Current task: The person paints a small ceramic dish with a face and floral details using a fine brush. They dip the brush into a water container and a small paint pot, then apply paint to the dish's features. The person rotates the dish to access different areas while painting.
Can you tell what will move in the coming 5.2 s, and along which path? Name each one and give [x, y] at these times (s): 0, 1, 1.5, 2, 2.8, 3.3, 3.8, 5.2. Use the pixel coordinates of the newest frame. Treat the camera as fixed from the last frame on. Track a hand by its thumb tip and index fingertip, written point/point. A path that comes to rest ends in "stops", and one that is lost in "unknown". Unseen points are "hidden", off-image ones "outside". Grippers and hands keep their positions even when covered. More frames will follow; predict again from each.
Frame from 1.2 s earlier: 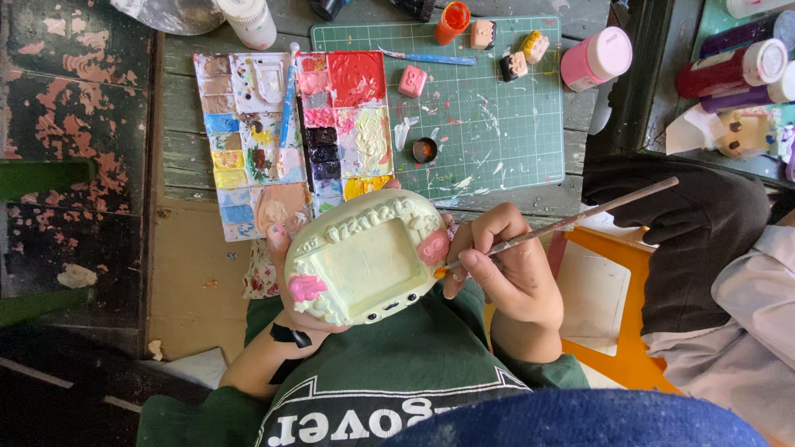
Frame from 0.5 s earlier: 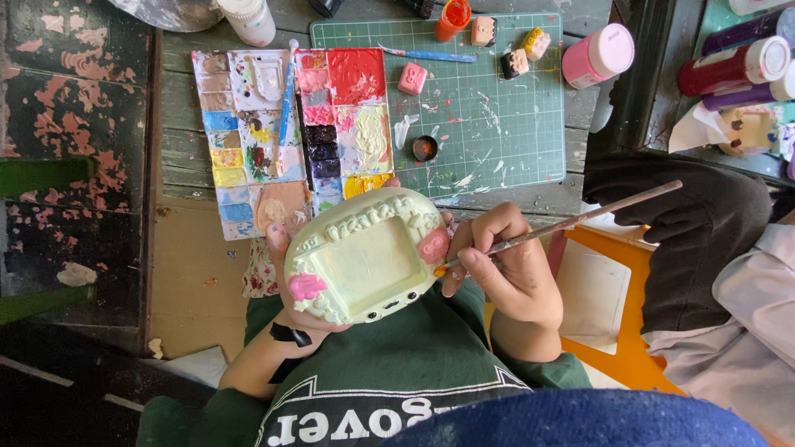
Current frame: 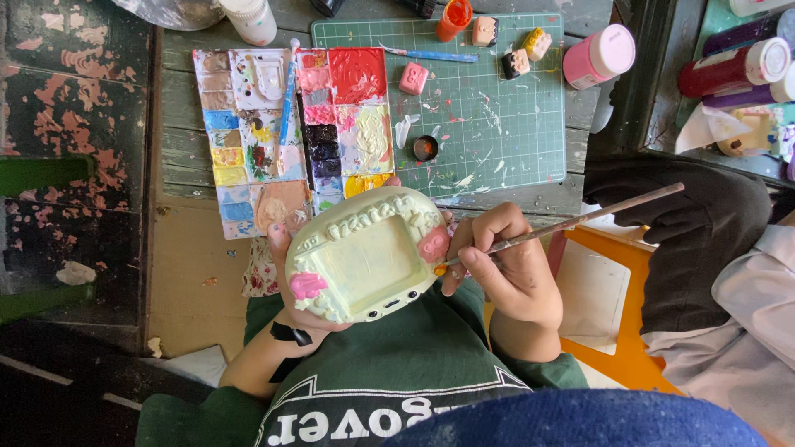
pale green ceramic dish with face and pink flowers: [368, 255] [353, 248] [353, 250] [352, 250] [353, 250] [351, 247] [351, 247] [359, 269]
long thin wooden paintbrush: [563, 225] [517, 295] [512, 315] [510, 323] [508, 323] [517, 315] [523, 311] [503, 293]
left hand: [261, 227]/[367, 212] [249, 240]/[364, 172] [247, 245]/[363, 178] [243, 244]/[365, 178] [245, 243]/[359, 174] [248, 242]/[360, 173] [249, 240]/[363, 174] [294, 234]/[382, 208]
right hand: [468, 250]/[483, 244] [452, 273]/[477, 268] [448, 277]/[476, 275] [443, 272]/[470, 279] [446, 273]/[472, 277] [450, 269]/[476, 272] [461, 266]/[484, 272] [446, 249]/[467, 254]

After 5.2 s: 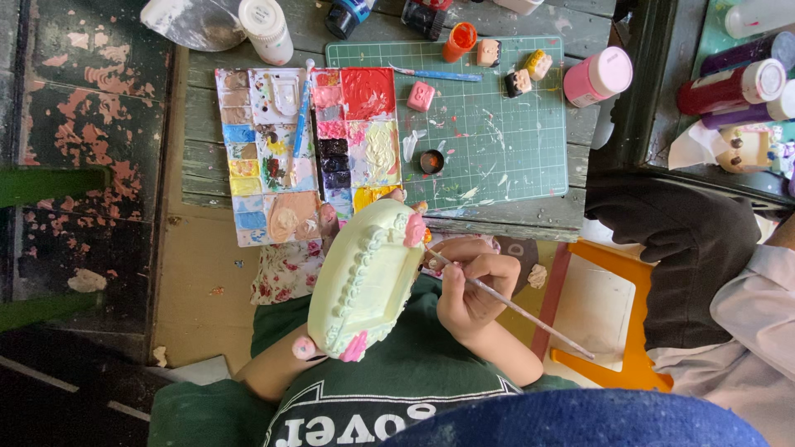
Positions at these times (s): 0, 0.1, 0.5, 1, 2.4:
pale green ceramic dish with face and pink flowers: [368, 278] [365, 275] [341, 231] [284, 210] [217, 191]
long thin wooden paintbrush: [509, 303] [513, 295] [545, 225] [630, 56] outside
left hand: [305, 244]/[390, 219] [292, 268]/[375, 230] [249, 248]/[310, 187] [228, 225]/[280, 197] [279, 204]/[207, 169]
right hand: [454, 260]/[474, 265] [460, 258]/[478, 263] [500, 204]/[509, 204] [572, 24]/[583, 23] outside

